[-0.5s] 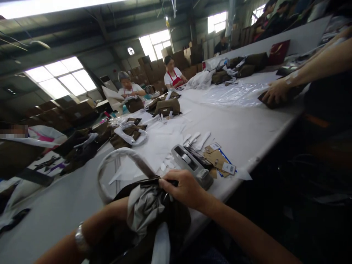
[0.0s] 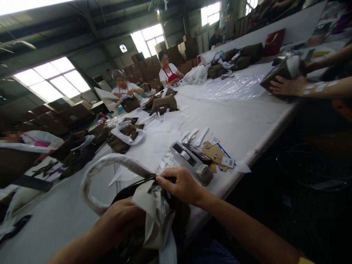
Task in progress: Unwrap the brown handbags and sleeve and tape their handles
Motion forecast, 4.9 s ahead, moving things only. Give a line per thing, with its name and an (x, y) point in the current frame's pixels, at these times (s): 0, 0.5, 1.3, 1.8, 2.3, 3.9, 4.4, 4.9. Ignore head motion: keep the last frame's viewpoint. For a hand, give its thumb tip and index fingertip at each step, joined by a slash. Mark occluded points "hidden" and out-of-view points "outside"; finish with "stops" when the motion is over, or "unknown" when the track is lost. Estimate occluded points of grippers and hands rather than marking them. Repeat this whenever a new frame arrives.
brown handbag with white-wrapped handles: (154, 224) (144, 219) (146, 213) (147, 208) (144, 212) (138, 241) (138, 244) (146, 233)
beige stuffing sheet: (153, 211) (144, 238) hidden hidden hidden hidden hidden hidden
left hand: (137, 212)/(144, 221) (160, 213)/(167, 211) unknown
right hand: (157, 180)/(158, 185) (147, 189)/(147, 191) (160, 179)/(154, 170) (152, 214)/(151, 195) (160, 202)/(157, 192) (170, 182)/(163, 181) (170, 179)/(172, 187) (175, 166)/(176, 170)

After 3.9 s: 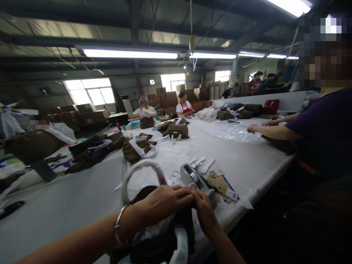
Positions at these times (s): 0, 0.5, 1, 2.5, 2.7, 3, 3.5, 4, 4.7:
brown handbag with white-wrapped handles: (157, 231) (155, 236) (154, 237) (151, 235) (157, 232) (153, 225) (127, 223) (103, 220) (115, 222)
left hand: (186, 201)/(193, 199) (184, 204)/(182, 206) unknown
right hand: (189, 187)/(180, 189) (188, 186)/(186, 196) (191, 179)/(188, 185) (169, 210)/(167, 201) (171, 203)/(162, 195) (166, 208)/(162, 189) (192, 184)/(188, 179) (170, 182)/(171, 178) (177, 193)/(176, 199)

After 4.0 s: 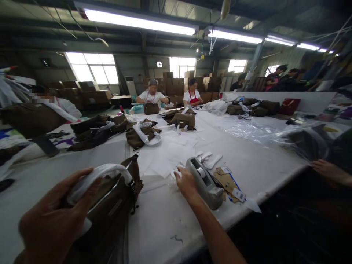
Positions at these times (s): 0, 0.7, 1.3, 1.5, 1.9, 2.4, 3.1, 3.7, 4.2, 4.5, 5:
brown handbag with white-wrapped handles: (107, 213) (125, 214) (117, 223) (113, 224) (114, 226) (125, 218) (130, 213) (124, 223) (123, 227) (119, 234) (119, 234)
white serrated handle tie strip: hidden (180, 183) (156, 194) (152, 193) (154, 193) (138, 196) (112, 215) (126, 196) (117, 203) (114, 200) (112, 206)
white serrated handle tie strip: hidden hidden hidden hidden (140, 227) (179, 208) (179, 196) (188, 197) hidden hidden hidden
left hand: (99, 180)/(87, 169) (123, 177)/(120, 166) (142, 209)/(135, 168) (143, 204)/(134, 167) (143, 203)/(140, 186) (140, 187)/(133, 185) (128, 178)/(122, 167) (135, 184)/(135, 166) (124, 172)/(119, 154) (121, 168)/(122, 163) (117, 172)/(120, 163)
right hand: (176, 174)/(176, 170) (184, 188)/(182, 193) (147, 216)/(140, 225) (139, 221)/(137, 221) (141, 210)/(143, 219) (177, 192)/(175, 201) (180, 179)/(180, 187) (147, 195)/(143, 205) (140, 189)/(142, 196) (142, 196)/(139, 179) (126, 175)/(126, 177)

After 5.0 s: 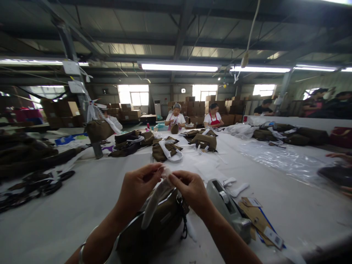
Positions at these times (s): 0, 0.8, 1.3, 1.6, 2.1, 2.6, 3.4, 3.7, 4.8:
brown handbag with white-wrapped handles: (153, 227) (152, 228) (155, 226) (157, 218) (165, 208) (162, 210) stops
white serrated handle tie strip: (154, 199) (154, 201) (166, 186) (156, 182) (159, 180) (176, 201) stops
left hand: (165, 172)/(164, 167) (169, 172)/(165, 160) (168, 177)/(164, 170) (172, 169)/(167, 164) (169, 168)/(165, 161) (165, 188)/(163, 171) (206, 253)/(213, 233) (193, 221)/(197, 227) unknown
right hand: (168, 176)/(166, 179) (171, 175)/(166, 174) (192, 189)/(185, 185) (208, 210)/(202, 209) (213, 228)/(207, 220) (202, 211)/(199, 212) (220, 247)/(215, 256) (217, 243)/(212, 240) (206, 209)/(201, 207)

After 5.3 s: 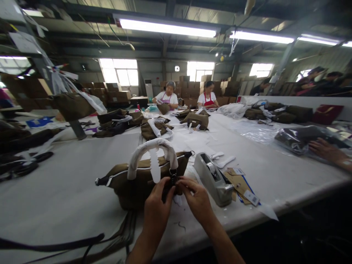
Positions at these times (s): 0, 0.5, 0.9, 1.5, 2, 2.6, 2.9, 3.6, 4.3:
left hand: (172, 187)/(170, 179) (173, 187)/(170, 180) (171, 187)/(170, 179) (169, 186)/(170, 178) (170, 185)/(171, 179) (172, 181)/(171, 178) (171, 179)/(168, 174) (169, 184)/(169, 177) (170, 179)/(172, 177)

